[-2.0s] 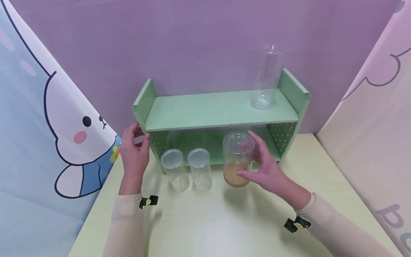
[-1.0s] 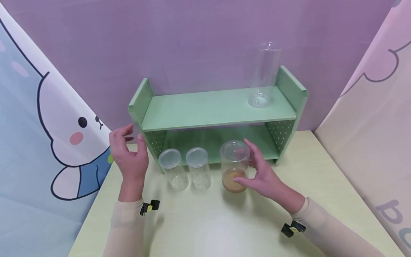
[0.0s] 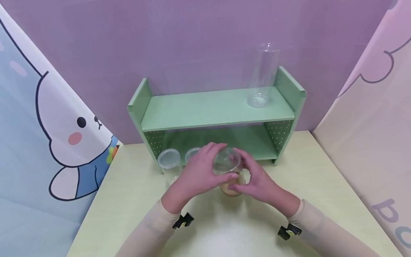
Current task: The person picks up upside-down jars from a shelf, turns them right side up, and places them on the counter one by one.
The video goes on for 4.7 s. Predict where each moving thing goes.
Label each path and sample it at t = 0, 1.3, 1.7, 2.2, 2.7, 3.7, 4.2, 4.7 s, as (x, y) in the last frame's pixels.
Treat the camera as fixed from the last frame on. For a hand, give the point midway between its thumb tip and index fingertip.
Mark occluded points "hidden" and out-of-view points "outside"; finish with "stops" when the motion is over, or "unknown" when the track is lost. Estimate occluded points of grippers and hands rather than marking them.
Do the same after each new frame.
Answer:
clear jar with tan lid: (230, 171) (234, 164) (235, 163) (238, 161) (244, 163) (241, 179) (241, 180) (241, 176)
left hand: (230, 160) (212, 160) (211, 162) (214, 164) (229, 175) (242, 186) (242, 186) (240, 184)
right hand: (229, 168) (242, 164) (246, 163) (250, 158) (254, 148) (232, 168) (232, 170) (237, 163)

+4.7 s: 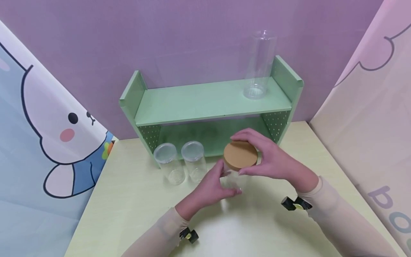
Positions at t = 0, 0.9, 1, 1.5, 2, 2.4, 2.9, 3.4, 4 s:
clear jar with tan lid: (238, 170) (236, 171) (236, 171) (238, 169) (236, 167) (228, 165) (225, 159) stops
left hand: (237, 177) (235, 177) (235, 176) (230, 171) (211, 166) (199, 162) (196, 160) stops
right hand: (234, 157) (237, 158) (237, 158) (238, 158) (235, 156) (227, 153) (223, 148) (221, 150) (221, 152)

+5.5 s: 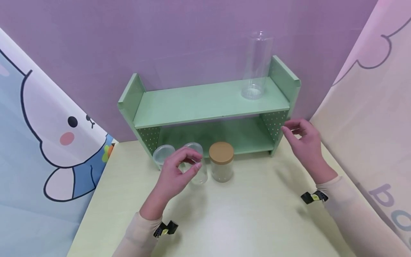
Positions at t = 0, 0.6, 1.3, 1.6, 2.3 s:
left hand: (200, 162) (201, 163) (203, 161) (221, 138) (250, 70)
right hand: (284, 127) (289, 116) (286, 113) stops

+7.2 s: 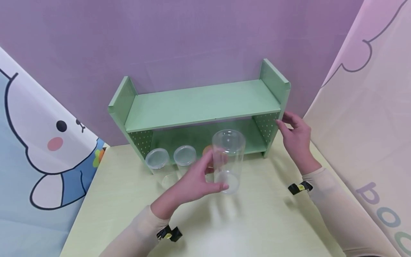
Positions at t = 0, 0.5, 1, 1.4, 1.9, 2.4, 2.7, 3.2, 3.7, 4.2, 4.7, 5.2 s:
tall clear jar with clear lid: (227, 162) (225, 169) (223, 170) (224, 171) (225, 173) (228, 172) (231, 168) (232, 164) (232, 157) (229, 156) (227, 155) (223, 156)
left hand: (226, 168) (224, 178) (222, 178) (222, 178) (223, 179) (224, 181) (223, 182) (220, 181) (210, 169) (200, 155) (198, 148) (202, 142)
right hand: (278, 116) (277, 116) (276, 122) (232, 151) (220, 161) (225, 158) (231, 150) (241, 146) (255, 145) (251, 153) (247, 160) (242, 169)

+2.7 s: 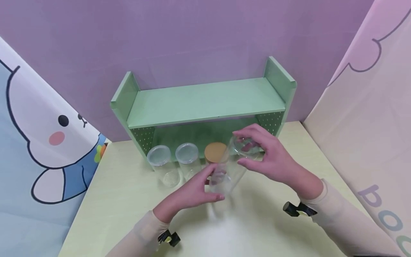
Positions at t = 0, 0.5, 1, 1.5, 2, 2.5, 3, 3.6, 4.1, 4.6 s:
tall clear jar with clear lid: (233, 167) (235, 163) (235, 157) (231, 155) (229, 154) (226, 155) (225, 158) (225, 160) (225, 162) (227, 164)
left hand: (224, 181) (222, 180) (212, 167) (202, 153) (201, 147) (205, 141) (210, 141) (215, 140) (221, 141) (227, 144)
right hand: (234, 149) (244, 146) (259, 144) (254, 153) (250, 160) (244, 169) (239, 174) (235, 176) (230, 179) (227, 182)

